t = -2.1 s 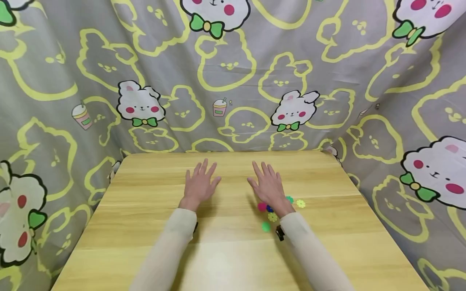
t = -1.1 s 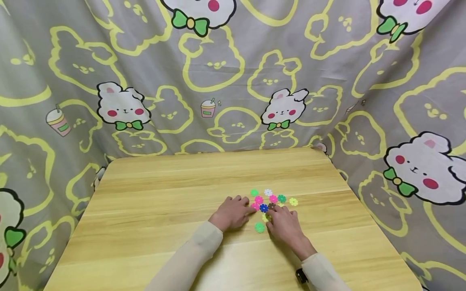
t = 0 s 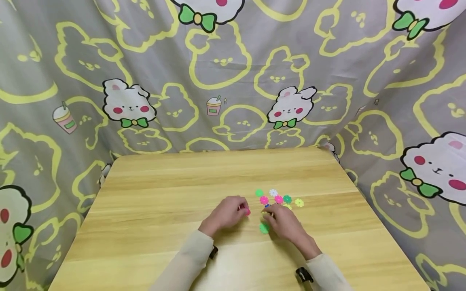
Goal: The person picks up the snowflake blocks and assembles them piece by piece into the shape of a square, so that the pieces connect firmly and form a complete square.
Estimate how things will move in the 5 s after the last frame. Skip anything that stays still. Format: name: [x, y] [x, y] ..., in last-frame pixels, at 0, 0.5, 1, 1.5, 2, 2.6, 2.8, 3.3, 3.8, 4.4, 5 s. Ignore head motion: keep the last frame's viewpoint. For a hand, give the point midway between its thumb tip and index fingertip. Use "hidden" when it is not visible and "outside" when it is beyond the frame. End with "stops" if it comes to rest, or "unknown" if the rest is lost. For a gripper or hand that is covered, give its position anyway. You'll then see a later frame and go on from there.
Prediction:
pink snowflake block: [247, 212] [236, 200] [233, 203] [233, 204] [231, 205] [222, 198] [216, 194] [209, 192] stops
yellow snowflake block: [264, 213] [245, 201] [241, 201] [240, 203] [238, 203] [229, 197] [223, 192] [216, 190] stops
light green snowflake block: [264, 229] [264, 229] [264, 229] [264, 229] [264, 229] [264, 229] [264, 229] [264, 229] [264, 229] [265, 226] [254, 207]
left hand: [249, 213] [234, 199] [232, 201] [233, 202] [233, 202] [223, 195] [217, 191] [210, 189] stops
right hand: [264, 217] [244, 204] [240, 203] [240, 205] [238, 205] [244, 202] [252, 203] [261, 216] [262, 225] [265, 230] [252, 208]

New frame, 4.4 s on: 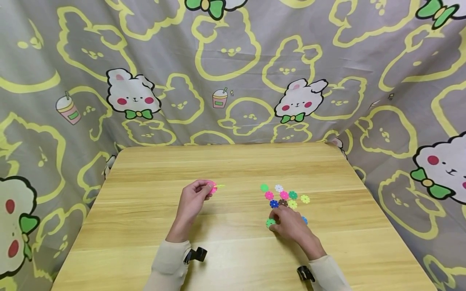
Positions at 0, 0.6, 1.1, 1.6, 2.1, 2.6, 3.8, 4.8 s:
pink snowflake block: [213, 188] [214, 189] [216, 191] [220, 194] [222, 195] [223, 196] [221, 197] [214, 197]
yellow snowflake block: [220, 186] [222, 187] [224, 190] [228, 192] [230, 193] [231, 195] [228, 195] [221, 194]
light green snowflake block: [271, 223] [260, 203] [243, 191] [239, 190] [238, 192] [238, 192] [236, 190] [228, 190]
left hand: [212, 185] [214, 186] [217, 189] [222, 191] [224, 192] [225, 193] [235, 193] [228, 192]
right hand: [270, 227] [258, 205] [242, 191] [238, 190] [237, 192] [238, 192] [238, 193] [274, 197]

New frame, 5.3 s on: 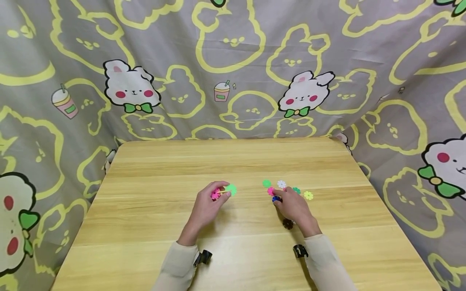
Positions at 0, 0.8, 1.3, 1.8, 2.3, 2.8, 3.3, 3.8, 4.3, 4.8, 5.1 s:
pink snowflake block: [216, 195] [217, 195] [217, 195] [217, 195] [217, 195] [220, 196] [223, 198] [225, 197] [223, 197] [220, 196] [219, 195]
yellow snowflake block: [223, 192] [224, 193] [224, 192] [224, 192] [225, 192] [228, 194] [230, 195] [231, 196] [230, 195] [227, 194] [226, 193]
light green snowflake block: [231, 190] [232, 191] [231, 191] [232, 191] [233, 191] [236, 193] [238, 194] [239, 194] [238, 193] [236, 191] [235, 190]
dark blue snowflake block: [276, 199] [278, 203] [278, 202] [268, 195] [254, 190] [249, 192] [248, 194] [247, 194] [246, 193] stops
right hand: [274, 198] [277, 208] [278, 207] [265, 199] [252, 193] [245, 195] [244, 196] [245, 196] [244, 194] [247, 191] [252, 191]

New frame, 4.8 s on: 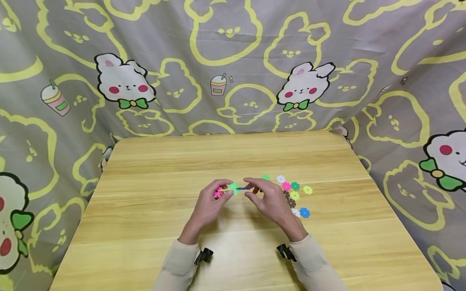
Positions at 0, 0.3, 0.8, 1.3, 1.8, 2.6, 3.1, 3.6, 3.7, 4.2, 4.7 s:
pink snowflake block: [272, 191] [272, 191] [272, 191] [272, 191] [272, 191] [273, 200] [273, 202] [274, 202] [274, 203] [260, 193] [250, 188]
right hand: [245, 188] [250, 188] [270, 187] [283, 194] [276, 196] [275, 202] [276, 204] [275, 206] [273, 206] [261, 196] [251, 188]

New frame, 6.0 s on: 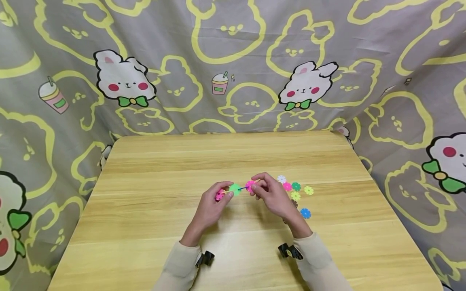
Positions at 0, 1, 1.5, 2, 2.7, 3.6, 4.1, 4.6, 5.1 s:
pink snowflake block: [220, 195] [229, 223] [225, 218] [220, 214] [219, 213] [218, 213] [219, 214] stops
yellow snowflake block: [227, 192] [232, 213] [226, 208] [221, 205] [220, 204] [218, 204] [220, 205] stops
light green snowflake block: [235, 189] [236, 205] [229, 199] [223, 195] [221, 195] [220, 195] [222, 195] [223, 196] [225, 198]
dark blue snowflake block: [243, 188] [239, 196] [231, 190] [224, 187] [222, 186] [220, 185] [222, 186] [223, 187] [225, 189]
pink snowflake block: [250, 187] [242, 188] [232, 182] [226, 178] [223, 177] [222, 176] [224, 178] stops
pink snowflake block: [288, 187] [288, 187] [288, 187] [288, 187] [289, 187] [292, 190] [261, 183] [241, 180] [235, 181]
left hand: [234, 190] [240, 192] [231, 186] [224, 181] [221, 180] [220, 180] [222, 180] [224, 182] [226, 183]
right hand: [251, 184] [243, 184] [262, 178] [285, 186] [287, 190] [292, 193] [261, 185] [240, 182] [236, 184]

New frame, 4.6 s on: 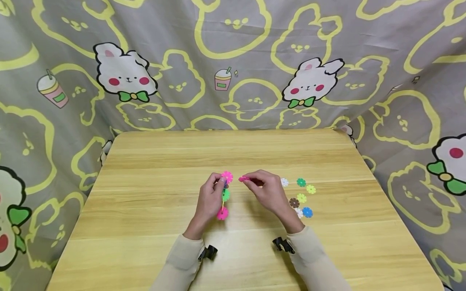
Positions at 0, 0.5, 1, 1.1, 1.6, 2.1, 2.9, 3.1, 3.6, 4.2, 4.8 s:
pink snowflake block: [244, 179] [238, 180] [239, 181] [240, 181] [237, 181] [239, 179] [237, 183] [237, 183] [228, 179] stops
brown snowflake block: [283, 201] [283, 201] [283, 201] [283, 201] [283, 201] [283, 201] [283, 201] [283, 201] [283, 201] [284, 200] [266, 183]
right hand: [243, 181] [238, 182] [239, 183] [239, 183] [238, 183] [240, 180] [236, 186] [238, 185] [279, 193] [284, 203] [267, 184]

